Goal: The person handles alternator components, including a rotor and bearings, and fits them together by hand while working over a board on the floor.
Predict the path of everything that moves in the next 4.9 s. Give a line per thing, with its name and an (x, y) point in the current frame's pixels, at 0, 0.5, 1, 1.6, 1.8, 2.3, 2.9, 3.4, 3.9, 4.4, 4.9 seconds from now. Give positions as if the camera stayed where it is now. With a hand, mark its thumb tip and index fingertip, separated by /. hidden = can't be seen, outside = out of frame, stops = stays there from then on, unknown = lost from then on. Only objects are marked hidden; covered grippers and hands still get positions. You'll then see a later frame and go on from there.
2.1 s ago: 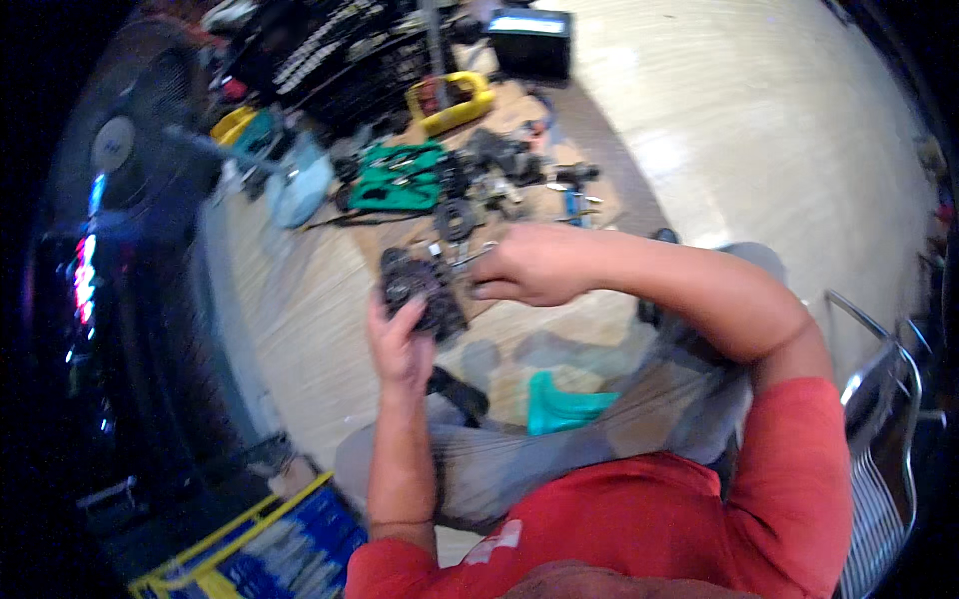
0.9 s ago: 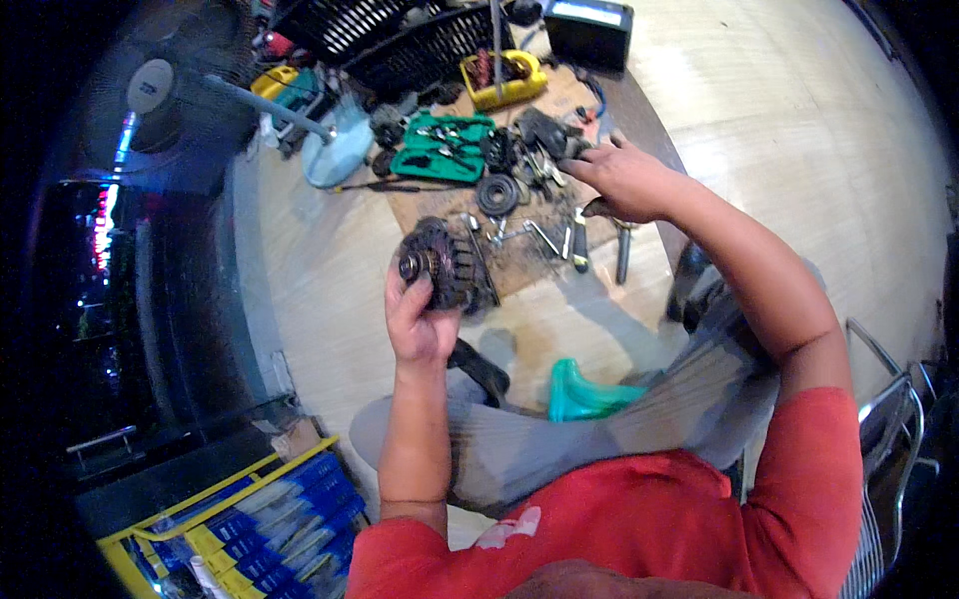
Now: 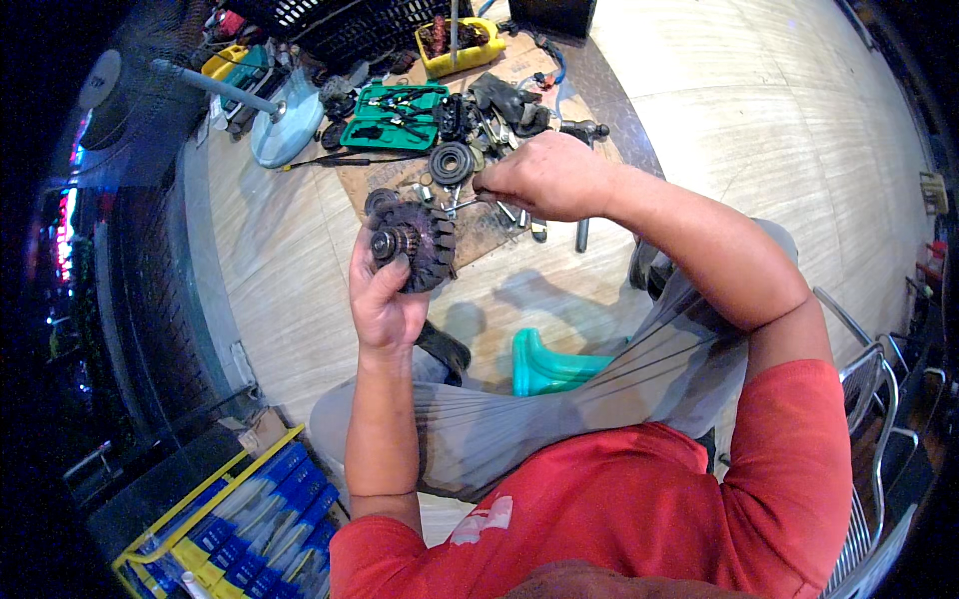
dark slotted rotor with shaft: (412, 246) (411, 242) (332, 237) (336, 242) (308, 251) (393, 246) (428, 256) (404, 243) (384, 222) (347, 239) (380, 242)
left hand: (406, 264)/(395, 202) (425, 240)/(394, 208) (311, 239)/(315, 220) (304, 255)/(310, 225) (283, 261)/(288, 228) (391, 260)/(373, 214) (444, 278)/(407, 211) (428, 255)/(393, 208) (406, 229)/(375, 202) (352, 239)/(331, 213) (399, 263)/(360, 204)
right hand: (499, 198)/(498, 187) (509, 181)/(501, 164) (540, 182)/(537, 176) (567, 138)/(567, 137) (576, 126)/(577, 125) (542, 210)/(507, 159) (484, 223)/(475, 219) (494, 238)/(498, 228) (516, 256)/(531, 249) (521, 181)/(532, 176) (550, 117)/(561, 115)

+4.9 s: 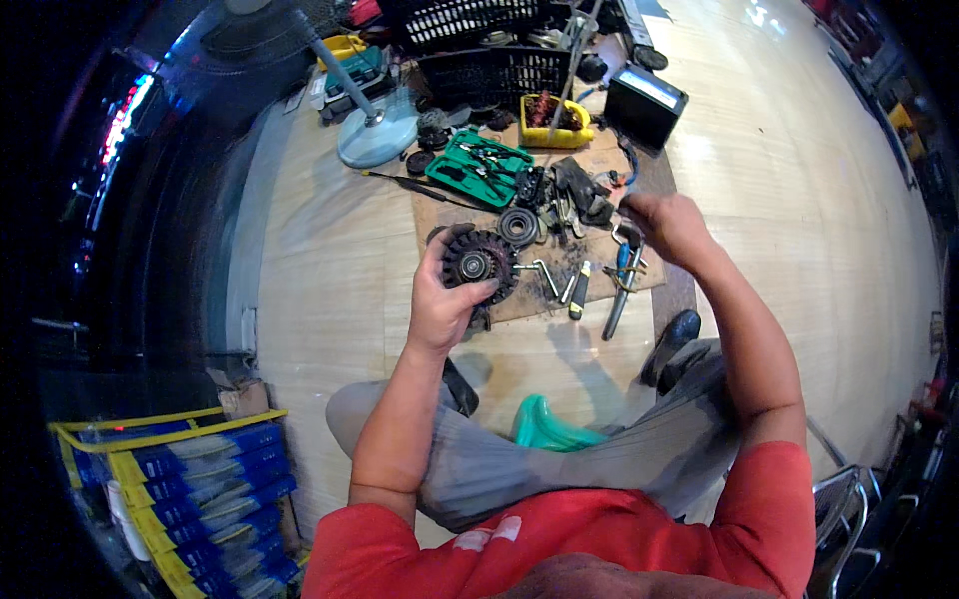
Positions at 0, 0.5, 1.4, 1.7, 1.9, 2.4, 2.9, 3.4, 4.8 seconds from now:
dark slotted rotor with shaft: (478, 265) (482, 268) (515, 286) (506, 284) (499, 271) (481, 261) (498, 279) (498, 269) (516, 276)
left hand: (491, 286)/(469, 228) (493, 289)/(478, 230) (521, 316)/(508, 242) (516, 310)/(501, 242) (510, 293)/(491, 237) (480, 269)/(476, 230) (505, 300)/(492, 238) (505, 282)/(492, 234) (535, 295)/(508, 239)
right hand: (629, 214)/(637, 214) (657, 195)/(659, 194) (559, 289)/(549, 277) (572, 271)/(564, 265) (583, 286)/(577, 280) (589, 309)/(598, 305) (638, 219)/(640, 220) (673, 216)/(668, 197) (560, 292)/(568, 286)

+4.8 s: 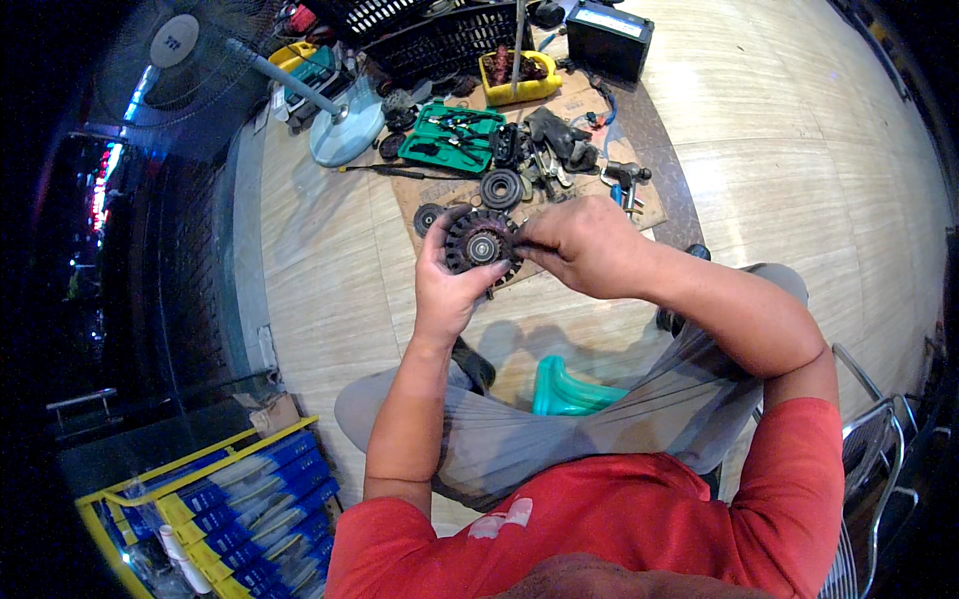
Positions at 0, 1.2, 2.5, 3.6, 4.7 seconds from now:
dark slotted rotor with shaft: (482, 247) (491, 246) (475, 239) (501, 258) (462, 244)
thin copper wire: (514, 244) (517, 229) hidden (524, 230) (573, 138)
left hand: (504, 264)/(468, 210) (505, 255)/(484, 214) (495, 238)/(461, 214) (514, 280)/(482, 224) (479, 250)/(453, 221)
right hand: (526, 257)/(536, 247) (531, 239)/(534, 230) (528, 257)/(524, 251) (540, 236)/(542, 222) (584, 139)/(590, 132)

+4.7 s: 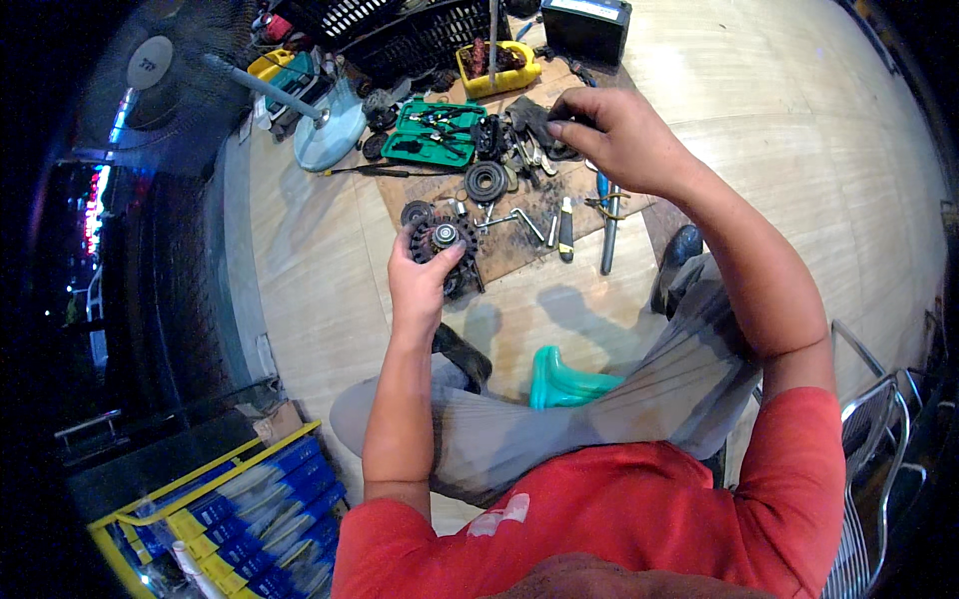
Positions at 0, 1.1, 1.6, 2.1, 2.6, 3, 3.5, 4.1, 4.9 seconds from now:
dark slotted rotor with shaft: (444, 241) (508, 245) stops
thin copper wire: (545, 126) hidden hidden hidden (493, 176) (485, 190) (484, 194) (479, 213) (456, 196)
left hand: (460, 246)/(434, 218) (520, 255)/(496, 239) (510, 250)/(485, 230) (401, 160)/(445, 145) (473, 183)/(491, 174) (474, 192)/(483, 187) (468, 192)/(471, 190) (458, 198)/(465, 196) (425, 193)/(434, 189)
right hand: (557, 126)/(563, 118) (599, 121)/(604, 119) (583, 140)/(590, 137) (535, 135)/(543, 140) (507, 174)/(515, 171) (494, 200)/(502, 195) (494, 199)/(502, 194) (502, 217)/(505, 212) (497, 204)/(499, 198)

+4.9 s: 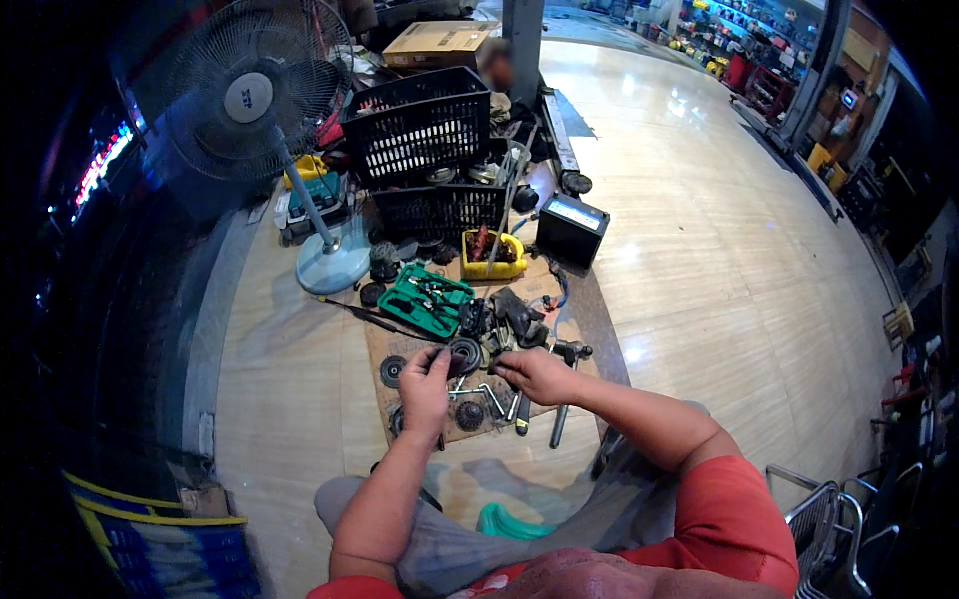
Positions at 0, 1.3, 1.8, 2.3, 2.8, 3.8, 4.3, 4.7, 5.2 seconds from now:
thin copper wire: (468, 361) (470, 361) (471, 361) (465, 361) (463, 371) (467, 375) (469, 379) (482, 376) (493, 382)
left hand: (446, 353)/(452, 351) (445, 350)/(449, 348) (445, 346)/(453, 345) (439, 345)/(449, 342) (440, 346)/(449, 342) (449, 351)/(452, 346) (452, 355)/(459, 351) (471, 369)/(479, 366) (490, 389)/(488, 389)
right hand: (498, 373)/(497, 370) (506, 380)/(501, 373) (506, 383)/(497, 372) (503, 393)/(492, 374) (490, 400)/(488, 393) (487, 399)/(484, 394) (488, 404)/(480, 395) (499, 396)/(501, 388) (501, 386)/(501, 377)

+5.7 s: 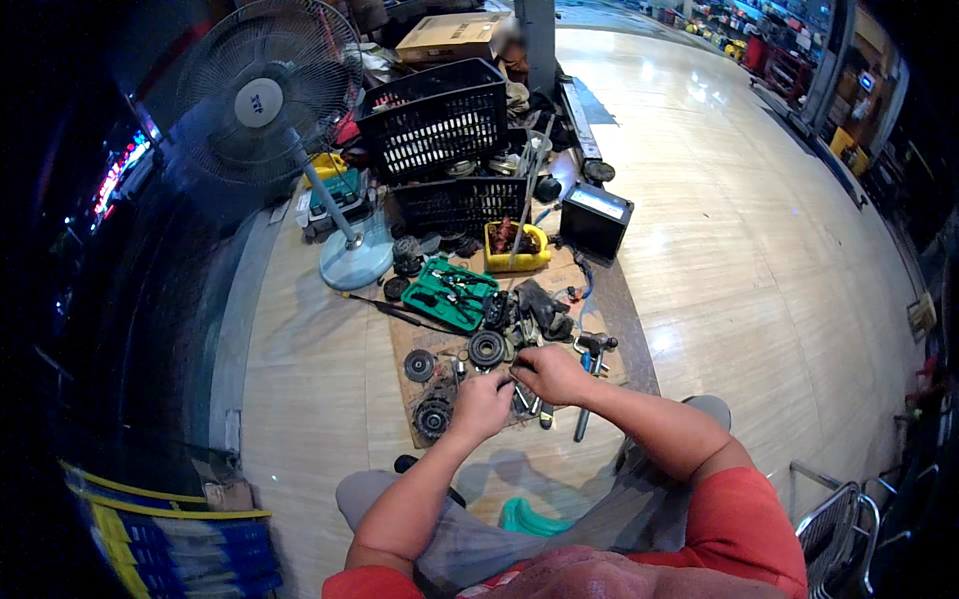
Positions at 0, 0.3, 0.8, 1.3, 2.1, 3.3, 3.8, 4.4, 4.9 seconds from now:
thin copper wire: (511, 376) (505, 370) (497, 370) (497, 368) (487, 362) (509, 380) (494, 369) (485, 371) (495, 372)
left hand: (511, 385)/(507, 380) (505, 375)/(502, 373) (488, 363)/(494, 357) (487, 360)/(491, 355) (468, 348)/(473, 344) (509, 389)/(505, 387) (487, 362)/(493, 355) (468, 354)/(475, 347) (480, 358)/(490, 353)
right hand: (515, 374)/(522, 369) (514, 374)/(520, 370) (507, 383)/(509, 379) (507, 378)/(511, 374) (505, 378)/(513, 375) (518, 375)/(525, 370) (502, 383)/(504, 378) (499, 389)/(498, 380) (509, 394)/(508, 382)

